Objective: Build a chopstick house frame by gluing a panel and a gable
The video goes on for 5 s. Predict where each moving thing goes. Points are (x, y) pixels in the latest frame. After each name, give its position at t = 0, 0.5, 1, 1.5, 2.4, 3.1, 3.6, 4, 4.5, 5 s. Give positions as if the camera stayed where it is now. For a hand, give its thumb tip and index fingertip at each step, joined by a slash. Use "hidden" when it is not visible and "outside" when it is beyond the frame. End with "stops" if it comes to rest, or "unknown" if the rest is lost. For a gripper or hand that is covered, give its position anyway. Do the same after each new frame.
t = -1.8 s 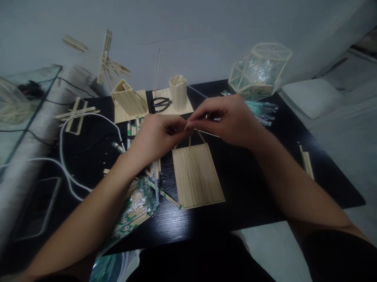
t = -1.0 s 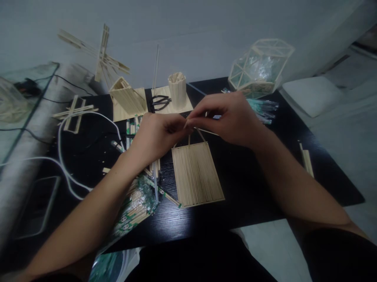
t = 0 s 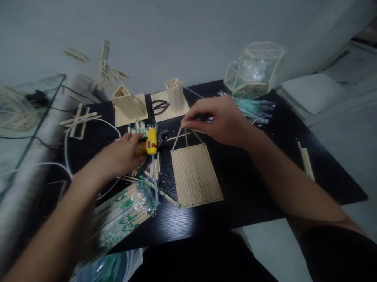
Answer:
yellow hot glue gun: (151, 141) (151, 140) (141, 136) (161, 171) (177, 166) (176, 164) (177, 165) (179, 165) (177, 165) (176, 164)
left hand: (146, 156)/(144, 140) (144, 152)/(145, 139) (142, 145)/(139, 141) (161, 176)/(159, 168) (173, 170)/(167, 168) (170, 169)/(166, 167) (173, 169)/(169, 168) (174, 169)/(171, 166) (170, 171)/(169, 167) (171, 169)/(167, 166)

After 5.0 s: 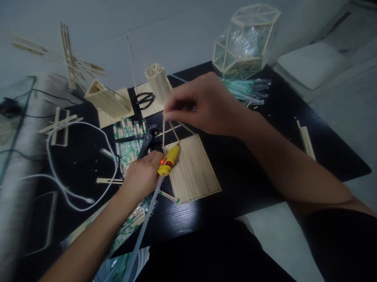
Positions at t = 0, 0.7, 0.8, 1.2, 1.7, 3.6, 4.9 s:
yellow hot glue gun: (169, 160) (170, 161) (170, 161) (170, 164) (146, 171) (166, 158) (165, 161)
left hand: (164, 166)/(161, 164) (165, 166)/(162, 164) (165, 166)/(162, 164) (171, 168)/(164, 166) (156, 173)/(153, 161) (165, 163)/(163, 160) (167, 167)/(164, 164)

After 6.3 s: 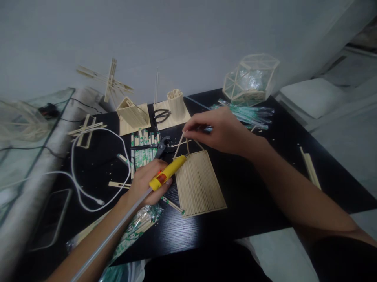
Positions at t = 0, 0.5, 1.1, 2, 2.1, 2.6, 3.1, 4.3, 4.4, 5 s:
yellow hot glue gun: (167, 173) (167, 173) (155, 171) (160, 168) (160, 167) (158, 166) (160, 166) (163, 166) stops
left hand: (169, 178)/(171, 173) (170, 177)/(172, 173) (161, 175)/(163, 168) (168, 171)/(166, 164) (168, 170)/(166, 163) (166, 169)/(164, 162) (165, 167)/(162, 164) (167, 167)/(164, 166) stops

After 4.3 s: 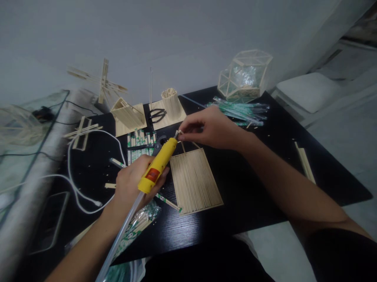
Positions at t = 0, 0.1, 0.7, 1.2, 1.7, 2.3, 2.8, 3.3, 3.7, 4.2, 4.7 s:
yellow hot glue gun: (157, 165) (157, 165) (158, 166) (156, 165) (140, 143) (154, 131) (154, 130) (154, 131) (154, 131) (148, 136) (140, 164)
left hand: (162, 166)/(159, 165) (162, 166)/(158, 166) (163, 168)/(159, 166) (160, 166)/(157, 163) (157, 147)/(153, 146) (178, 138)/(167, 140) (177, 138)/(167, 138) (177, 137)/(167, 139) (176, 137)/(167, 139) (171, 141)/(162, 142) (158, 163)/(151, 160)

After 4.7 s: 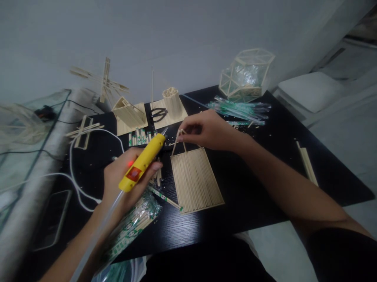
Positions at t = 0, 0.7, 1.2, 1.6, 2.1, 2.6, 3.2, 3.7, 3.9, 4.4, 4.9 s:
yellow hot glue gun: (141, 163) (161, 165) (164, 166) (164, 166) (163, 167) (139, 149) (151, 147) hidden hidden hidden hidden
left hand: (160, 162)/(153, 159) (174, 167)/(162, 166) (176, 169)/(164, 169) (175, 168)/(161, 173) (175, 168)/(162, 173) (141, 161)/(136, 155) (154, 151)/(153, 141) (178, 139)/(178, 139) stops

